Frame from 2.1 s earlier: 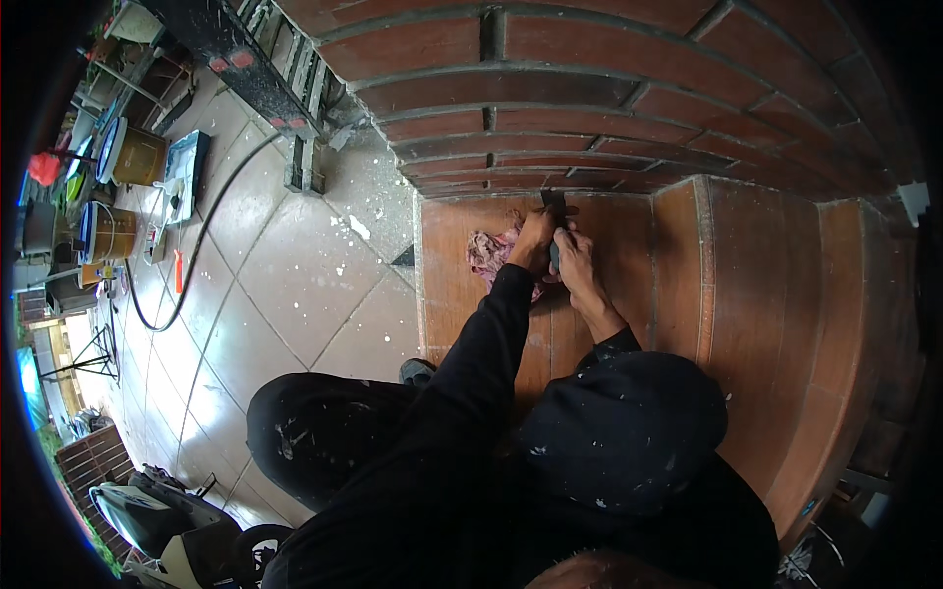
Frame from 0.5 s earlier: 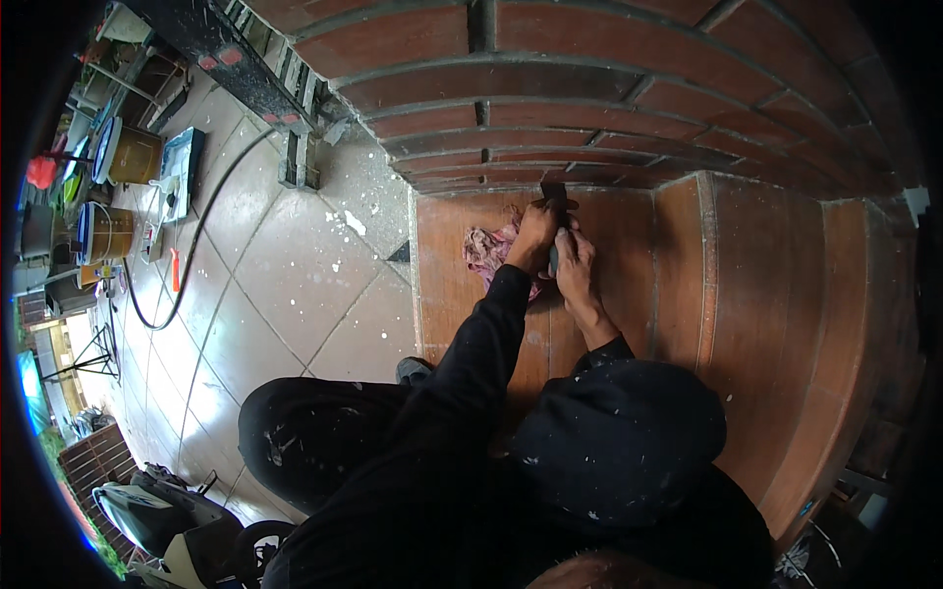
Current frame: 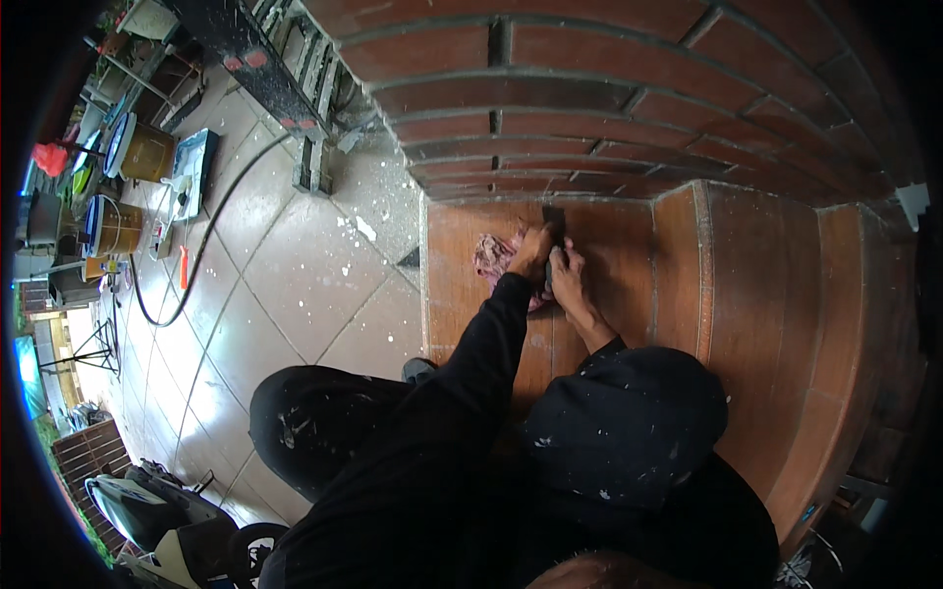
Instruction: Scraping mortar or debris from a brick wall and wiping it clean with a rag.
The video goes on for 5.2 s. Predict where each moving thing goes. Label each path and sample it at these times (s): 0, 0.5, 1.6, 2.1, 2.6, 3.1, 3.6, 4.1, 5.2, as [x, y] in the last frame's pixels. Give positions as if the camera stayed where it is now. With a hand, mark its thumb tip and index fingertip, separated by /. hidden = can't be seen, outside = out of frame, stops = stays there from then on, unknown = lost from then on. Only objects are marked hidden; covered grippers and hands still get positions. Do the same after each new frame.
putty knife with blue-black handle: [554, 243] [555, 229] [539, 223] [556, 217] [556, 217] [555, 219] [550, 220] [547, 218] [527, 215]
left hand: [559, 228]/[568, 230] [560, 220]/[572, 223] [529, 208]/[550, 218] [550, 204]/[551, 206] [548, 209]/[536, 203] [539, 207]/[536, 206] [544, 207]/[537, 203] [542, 213]/[536, 209] [522, 205]/[521, 205]
right hand: [557, 246]/[557, 247] [555, 235]/[552, 236] [535, 256]/[544, 245] [573, 241]/[574, 219] [567, 237]/[564, 218] [563, 240]/[562, 221] [565, 239]/[561, 223] [564, 239]/[563, 222] [544, 238]/[543, 217]

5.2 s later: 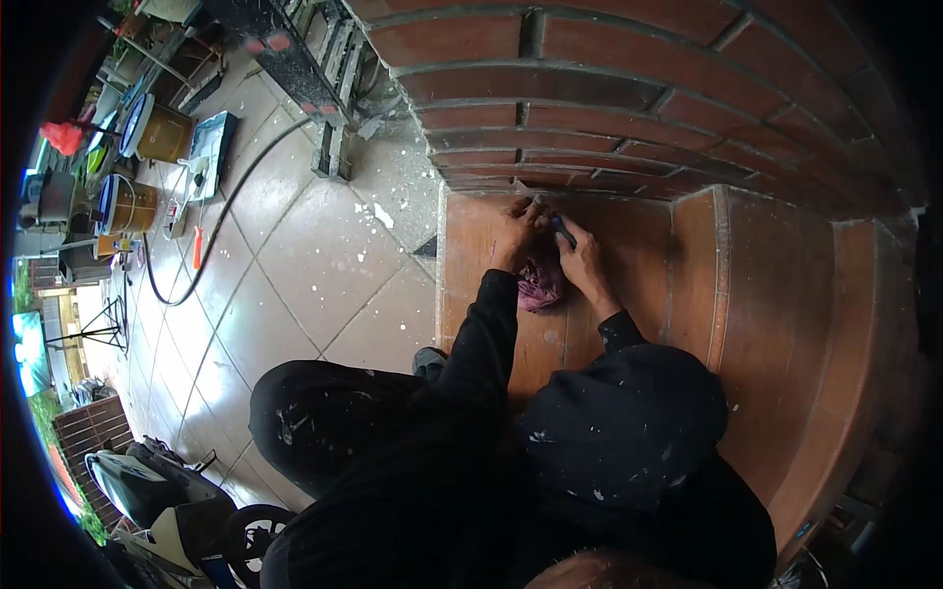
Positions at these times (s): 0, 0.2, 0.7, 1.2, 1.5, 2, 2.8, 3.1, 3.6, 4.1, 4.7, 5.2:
putty knife with blue-black handle: [547, 211] [551, 210] [570, 204] [573, 206] [568, 204] [568, 205] [559, 203] [575, 204] [578, 202] [562, 201] [526, 204] [514, 205]
left hand: [542, 200]/[541, 200] [544, 197]/[547, 199] [560, 192]/[555, 187] [561, 192]/[556, 186] [560, 192]/[557, 189] [561, 198]/[556, 187] [551, 192]/[552, 186] [571, 191]/[565, 185] [570, 190]/[567, 185] [555, 188]/[547, 183] [514, 192]/[495, 184] [509, 192]/[486, 192]
right hand: [562, 234]/[562, 213] [562, 232]/[562, 213] [585, 231]/[583, 207] [581, 230]/[581, 207] [585, 232]/[581, 208] [583, 230]/[582, 206] [582, 230]/[580, 206] [595, 231]/[591, 207] [597, 226]/[595, 204] [577, 224]/[575, 203] [538, 224]/[535, 204] [535, 223]/[529, 208]

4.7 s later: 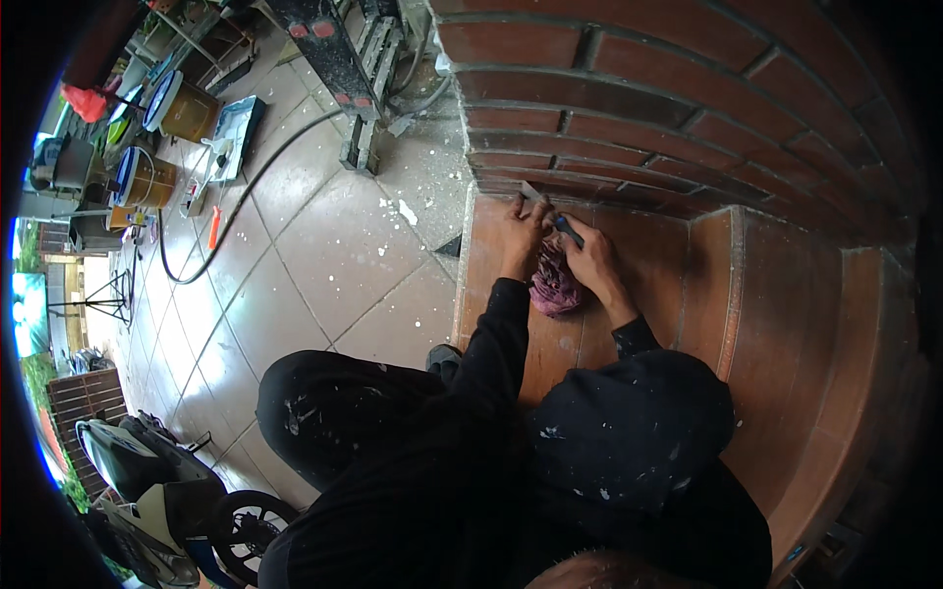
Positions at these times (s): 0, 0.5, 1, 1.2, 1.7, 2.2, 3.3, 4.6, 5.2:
putty knife with blue-black handle: [551, 212] [539, 212] [542, 213] [544, 212] [519, 211] [552, 217] hidden [418, 239] [430, 305]
pink crumpled rag: [554, 280] [554, 280] [554, 280] [554, 280] [554, 280] [554, 280] [609, 211] [576, 245] [506, 237]
left hand: [540, 199]/[521, 191] [536, 199]/[512, 198] [531, 199]/[517, 189] [538, 203]/[524, 189] [512, 194]/[506, 186] [550, 208]/[538, 192] outside [451, 262]/[434, 269] [435, 337]/[422, 335]
right hand: [562, 232]/[560, 212] [559, 230]/[554, 216] [554, 230]/[552, 209] [551, 232]/[545, 211] [535, 233]/[532, 211] [560, 241]/[560, 216] [627, 219]/[630, 212] [606, 244]/[613, 230] [536, 229]/[539, 212]

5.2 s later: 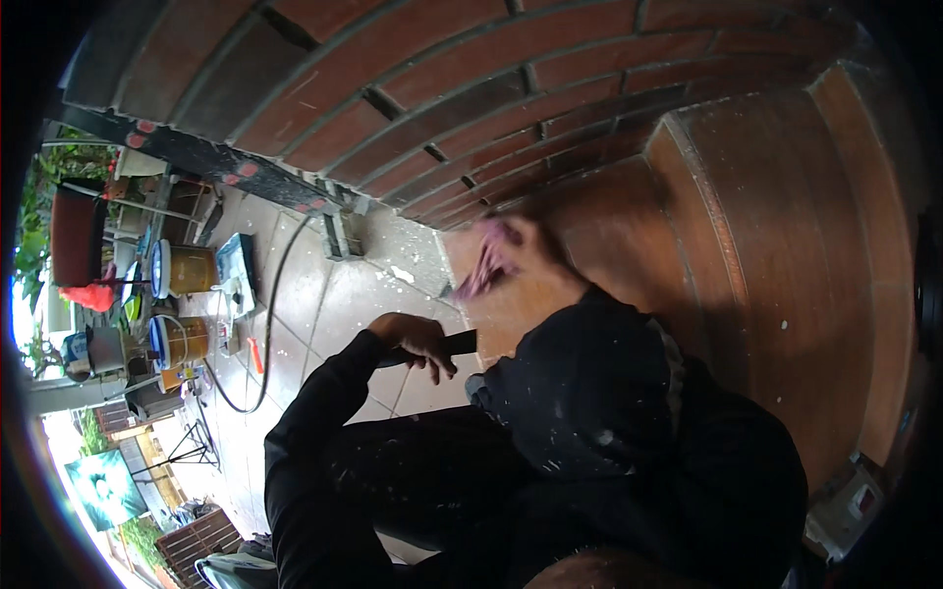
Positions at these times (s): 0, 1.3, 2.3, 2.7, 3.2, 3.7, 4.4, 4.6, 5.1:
putty knife with blue-black handle: [439, 348] [477, 339] [465, 361] [449, 366] [444, 366] [485, 347] [543, 233] [602, 189] [593, 133]
pink crumpled rag: [488, 256] [609, 192] [646, 190] [487, 245] [419, 307] [569, 108] [534, 270] stops
left hand: [453, 372]/[446, 374] [485, 364]/[472, 366] [468, 385]/[458, 384] [454, 389]/[443, 392] [460, 385]/[453, 389] [487, 369]/[477, 372] [558, 200]/[573, 193] [599, 159]/[618, 162] [554, 126]/[580, 137]
right hand: [501, 239]/[499, 223] [576, 195]/[576, 197] [624, 191]/[633, 183] [514, 229]/[515, 227] [433, 305]/[425, 290] [560, 144]/[578, 102] [577, 234]/[561, 225] [612, 200]/[598, 207] [600, 149]/[597, 136]

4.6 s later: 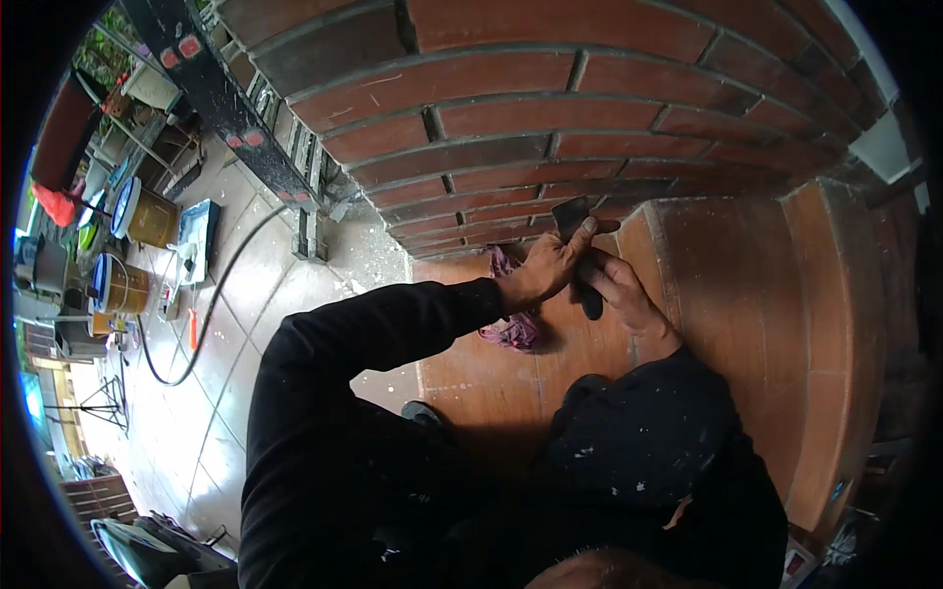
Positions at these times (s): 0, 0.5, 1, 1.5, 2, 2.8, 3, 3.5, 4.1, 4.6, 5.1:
putty knife with blue-black handle: [579, 253] [584, 204] [585, 197] [562, 187] [556, 186] [513, 200] [495, 232] [493, 215] [343, 309] [377, 349] [351, 328]
pink crumpled rag: [513, 315] [513, 315] [513, 315] [513, 315] [513, 315] [513, 315] [489, 289] [501, 294] [574, 224] [517, 240] [327, 305]
left hand: [585, 227]/[597, 234] [554, 189]/[569, 204] [557, 176]/[576, 204] [534, 192]/[554, 214] [551, 231]/[559, 242] [570, 357]/[556, 341] [534, 382]/[518, 360] [520, 345]/[543, 296] [591, 250]/[605, 239] [498, 251]/[507, 240] [367, 259]/[367, 242]
right hand: [586, 265]/[570, 269] [587, 218]/[586, 207] [593, 214]/[595, 204] [573, 211]/[571, 204] [554, 205]/[555, 204] [550, 226]/[527, 190] [523, 246]/[504, 219] [512, 236]/[492, 211] [406, 330]/[349, 300] [424, 355]/[373, 333] [399, 338]/[342, 315]

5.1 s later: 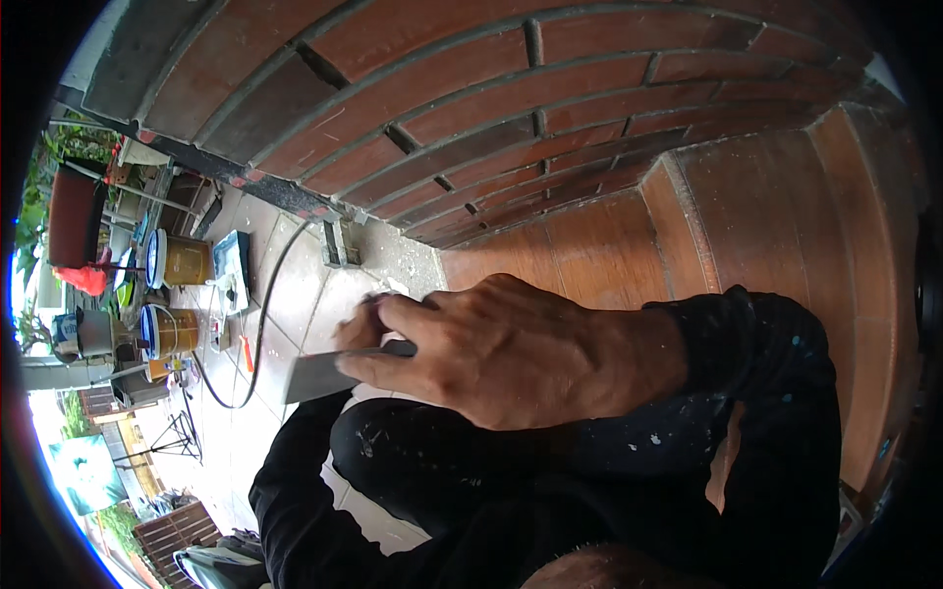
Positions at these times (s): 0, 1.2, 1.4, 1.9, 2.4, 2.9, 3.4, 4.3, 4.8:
putty knife with blue-black handle: [358, 368] [372, 357] [386, 381] [306, 464] [357, 422] [342, 472] [314, 466] [289, 374] [328, 378]
pink crumpled rag: [358, 320] [595, 178] [403, 247] [634, 202] [545, 206] [369, 273] [674, 199] [606, 162] [313, 273]
left hand: [389, 266]/[385, 250] [574, 200]/[597, 185] [390, 253]/[393, 226] [585, 200]/[610, 182] [508, 222]/[533, 197] [402, 272]/[394, 250] [624, 175]/[649, 157] [593, 182]/[615, 155] [306, 280]/[303, 267]
right hand: [403, 370]/[348, 357] [434, 371]/[368, 335] [444, 396]/[388, 367] [362, 467]/[304, 442] [408, 424]/[352, 406] [405, 471]/[332, 446] [386, 489]/[319, 430] [348, 391]/[282, 357] [383, 383]/[325, 359]

